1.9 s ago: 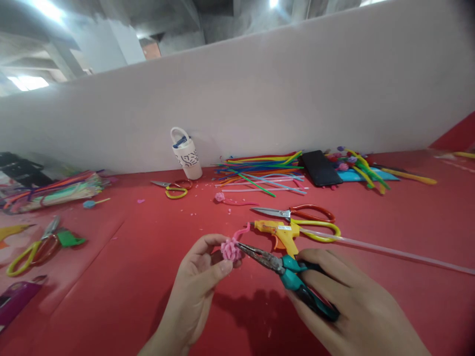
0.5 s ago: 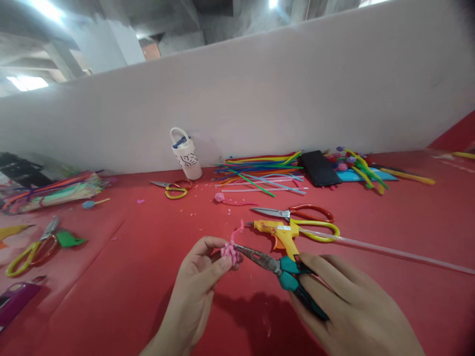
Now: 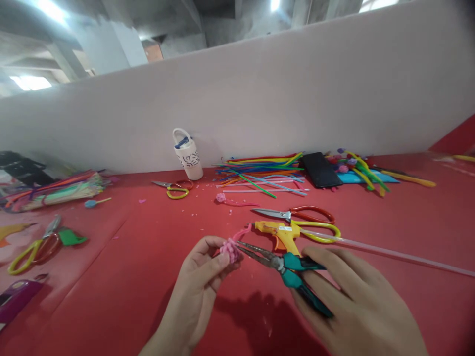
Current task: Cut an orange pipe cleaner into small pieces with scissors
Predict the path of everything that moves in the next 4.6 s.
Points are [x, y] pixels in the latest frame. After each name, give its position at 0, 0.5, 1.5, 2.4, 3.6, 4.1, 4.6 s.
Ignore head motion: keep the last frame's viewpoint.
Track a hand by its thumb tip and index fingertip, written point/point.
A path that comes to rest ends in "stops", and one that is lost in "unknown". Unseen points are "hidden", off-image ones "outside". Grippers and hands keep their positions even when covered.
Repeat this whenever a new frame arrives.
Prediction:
teal-handled pliers: [284, 266] [283, 266] [285, 260] [280, 259] hidden [265, 308] [265, 308]
pink pipe cleaner flower: [229, 251] [231, 251] [230, 247] [216, 234] [250, 207] [245, 208] [247, 201]
left hand: [230, 251]/[226, 247] [230, 253]/[226, 246] [225, 247]/[229, 238] [216, 239]/[212, 222] [254, 208]/[243, 201] [248, 215]/[237, 211] [257, 210]/[251, 215]
right hand: [301, 282]/[294, 279] [300, 280]/[288, 283] [300, 275]/[291, 276] [284, 276]/[282, 284] unknown

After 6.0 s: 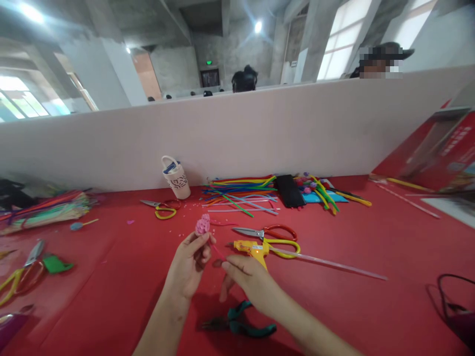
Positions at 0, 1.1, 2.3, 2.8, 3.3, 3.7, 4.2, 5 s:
pink pipe cleaner flower: [203, 226] [220, 246] [242, 282] [200, 246] [192, 243] [182, 249] [150, 248] [176, 268]
pink pipe cleaner flower: [206, 218] [206, 218] [206, 218] [206, 218] [205, 219] [199, 233] [167, 232] [240, 211]
left hand: [211, 235]/[209, 238] [231, 253]/[224, 253] [246, 277]/[240, 287] [208, 256]/[206, 252] [200, 249]/[202, 249] [199, 247]/[199, 246] [174, 236]/[175, 242] [200, 259]/[209, 275]
right hand: [221, 262]/[219, 281] [229, 267]/[228, 268] [237, 283]/[240, 285] [240, 270]/[239, 289] [214, 222]/[217, 219] [207, 236]/[208, 239] [221, 276]/[224, 287] [231, 219]/[234, 216]

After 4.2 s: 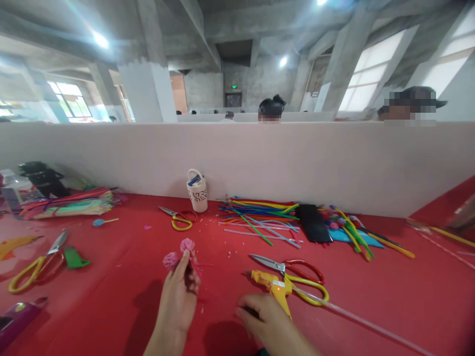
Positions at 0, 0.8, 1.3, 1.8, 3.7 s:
pink pipe cleaner flower: [171, 261] [196, 291] [199, 269] [158, 260] hidden
pink pipe cleaner flower: [187, 246] [275, 244] [207, 252] [167, 245] hidden
left hand: [195, 253]/[194, 259] [222, 286]/[228, 306] [222, 265]/[229, 264] [183, 254]/[188, 246] unknown
right hand: [238, 310]/[241, 324] [263, 249]/[263, 245] [241, 266]/[238, 266] [235, 298]/[224, 275] [220, 218]/[221, 214]

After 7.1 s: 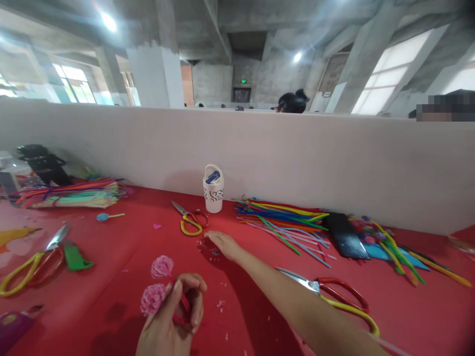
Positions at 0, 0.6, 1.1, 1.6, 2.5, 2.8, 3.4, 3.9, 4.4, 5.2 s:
pink pipe cleaner flower: [154, 299] [154, 285] [193, 298] [256, 238] [254, 264] stops
pink pipe cleaner flower: [162, 267] [161, 260] [197, 274] [263, 222] [257, 226] stops
left hand: [187, 280]/[194, 286] [184, 272]/[189, 276] [221, 288]/[230, 288] [273, 328]/[273, 308] [204, 294]/[205, 289] [208, 347]/[222, 346] [201, 346]/[224, 332] [221, 325]/[220, 337] [205, 336]/[214, 344] [208, 305]/[206, 293]
right hand: [201, 240]/[199, 234] [213, 254]/[213, 244] [239, 324]/[232, 330] [266, 257]/[265, 252] outside outside outside outside outside outside

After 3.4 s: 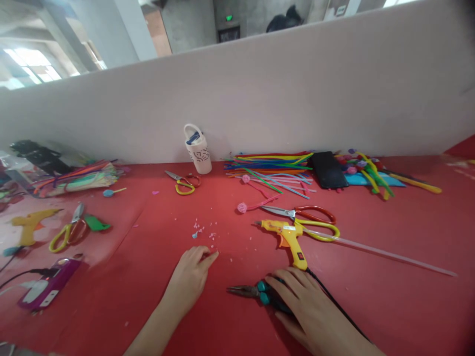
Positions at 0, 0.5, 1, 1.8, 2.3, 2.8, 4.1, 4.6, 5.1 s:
black utility knife with yellow-orange pipe cleaner: [399, 178] [399, 178] [399, 178] [399, 178] [399, 178] [399, 178] [399, 178] [402, 178] [405, 170]
left hand: [202, 264]/[219, 255] [215, 250]/[217, 258] [204, 258]/[214, 263] [206, 241]/[204, 234] [211, 244]/[211, 248] [214, 247]/[216, 251] [208, 248]/[211, 240] unknown
right hand: [283, 306]/[263, 284] [280, 307]/[263, 286] [282, 309]/[262, 286] [281, 307]/[262, 287] [282, 309]/[263, 288] [275, 323]/[265, 291] [318, 221]/[305, 217] [387, 173]/[390, 169] [377, 175]/[362, 183]

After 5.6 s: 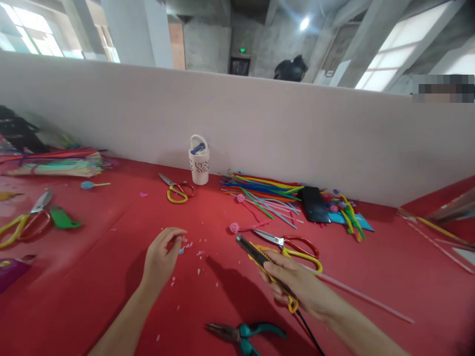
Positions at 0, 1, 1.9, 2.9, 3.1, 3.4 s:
black utility knife with yellow-orange pipe cleaner: [261, 260] [233, 266] [235, 274] [236, 287] [233, 293] [229, 290]
left hand: [181, 234]/[188, 234] [184, 238]/[190, 239] [184, 238]/[191, 239] [185, 239]/[193, 240] stops
right hand: [263, 264]/[264, 272] [235, 268]/[243, 281] [239, 283]/[236, 277] [245, 308]/[232, 286] [244, 306]/[228, 287] [239, 303]/[224, 286]

